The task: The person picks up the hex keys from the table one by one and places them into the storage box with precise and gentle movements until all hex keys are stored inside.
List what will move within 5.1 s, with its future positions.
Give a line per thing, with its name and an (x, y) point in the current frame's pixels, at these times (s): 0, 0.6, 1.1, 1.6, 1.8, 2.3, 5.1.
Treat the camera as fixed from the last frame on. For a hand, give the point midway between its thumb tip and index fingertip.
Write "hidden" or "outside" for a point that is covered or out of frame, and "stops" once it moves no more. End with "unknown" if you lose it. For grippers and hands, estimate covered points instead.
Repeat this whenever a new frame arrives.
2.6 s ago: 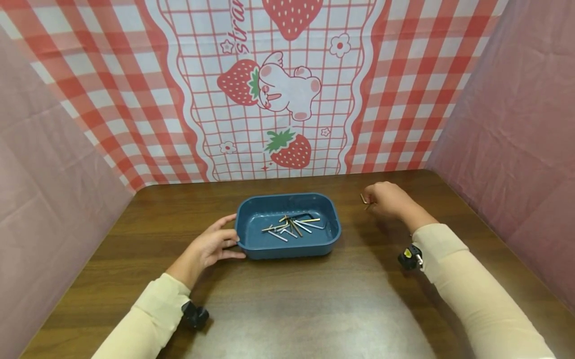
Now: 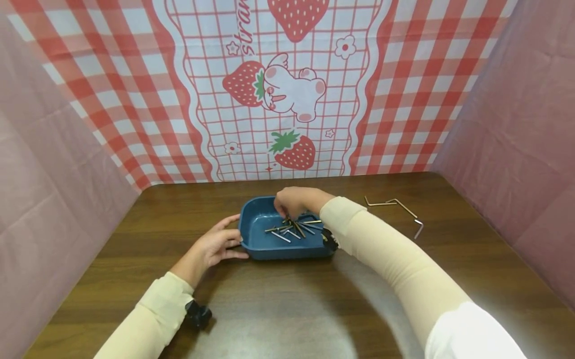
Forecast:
right hand: (296, 215) (297, 214) (294, 214) (301, 210) (310, 207) (326, 204) (417, 225)

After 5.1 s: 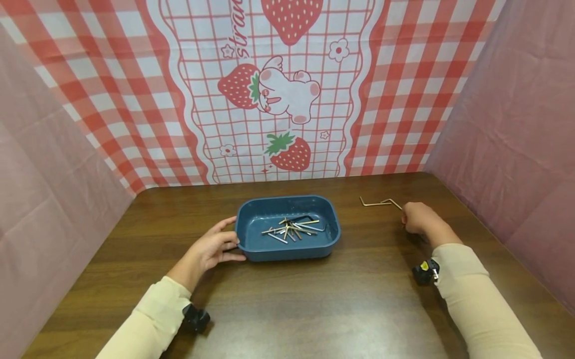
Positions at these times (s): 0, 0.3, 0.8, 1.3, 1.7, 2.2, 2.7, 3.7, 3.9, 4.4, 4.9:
silver hex key: hidden hidden (407, 233) (395, 226) (385, 221) (368, 216) (347, 215) (284, 210) (273, 209) (259, 211) (265, 227)
right hand: (412, 224) (410, 226) (399, 226) (389, 218) (378, 214) (359, 210) (337, 211) (292, 209) (282, 209) (266, 211) (266, 219)

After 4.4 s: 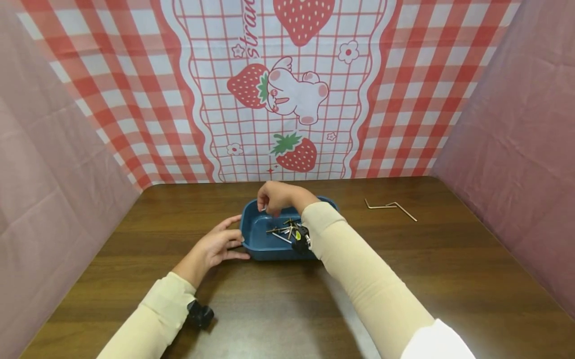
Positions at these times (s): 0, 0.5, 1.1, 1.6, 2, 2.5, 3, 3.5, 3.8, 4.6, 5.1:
silver hex key: (264, 210) (270, 226) (273, 238) stops
right hand: (271, 211) (270, 218) (273, 220) (284, 222) (300, 217) (308, 214) (328, 207) (351, 199) (365, 197) (375, 206) (380, 209)

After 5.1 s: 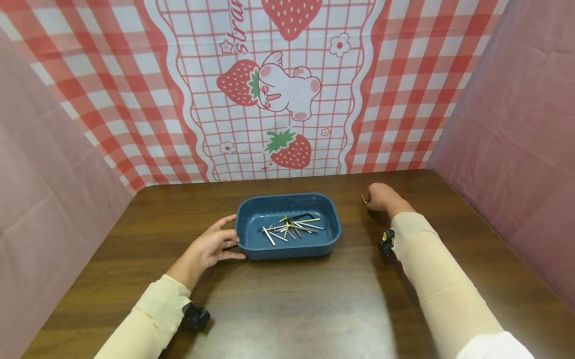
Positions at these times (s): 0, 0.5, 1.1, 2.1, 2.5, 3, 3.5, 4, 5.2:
long gold hex key: (365, 201) (366, 206) (368, 208) (368, 203) (360, 200) (346, 194) (322, 195) (304, 202) (299, 222)
right hand: (376, 204) (373, 205) (375, 209) (366, 201) (356, 197) (339, 192) (317, 194) (297, 202) (292, 212)

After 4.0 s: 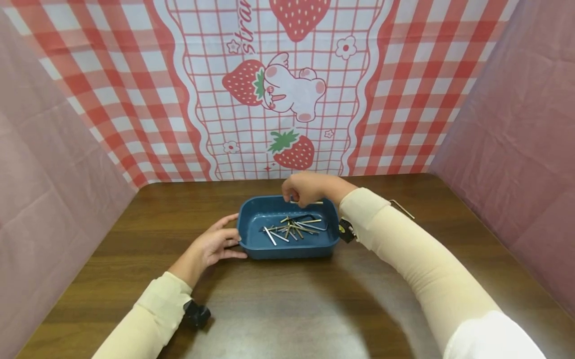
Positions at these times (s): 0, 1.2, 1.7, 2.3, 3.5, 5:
long gold hex key: (307, 202) (302, 223) stops
right hand: (300, 203) (294, 213) (290, 214) (288, 210) (309, 211) (375, 199)

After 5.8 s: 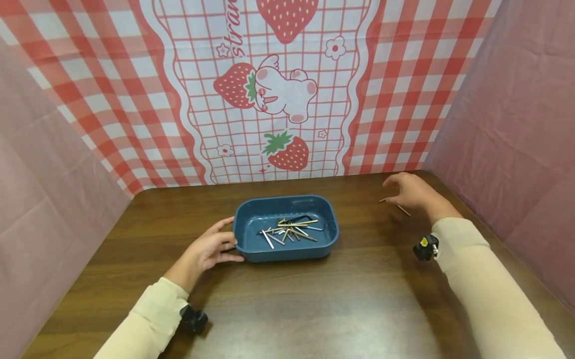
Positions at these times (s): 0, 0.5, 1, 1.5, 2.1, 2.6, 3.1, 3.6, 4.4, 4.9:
long gold hex key: (400, 207) (400, 207) (383, 200) (381, 202) (379, 201) (376, 203) (362, 202) (345, 199) (304, 205) (279, 215)
right hand: (389, 193) (392, 198) (392, 201) (392, 201) (391, 199) (388, 201) (374, 201) (358, 198) (316, 206) (293, 210)

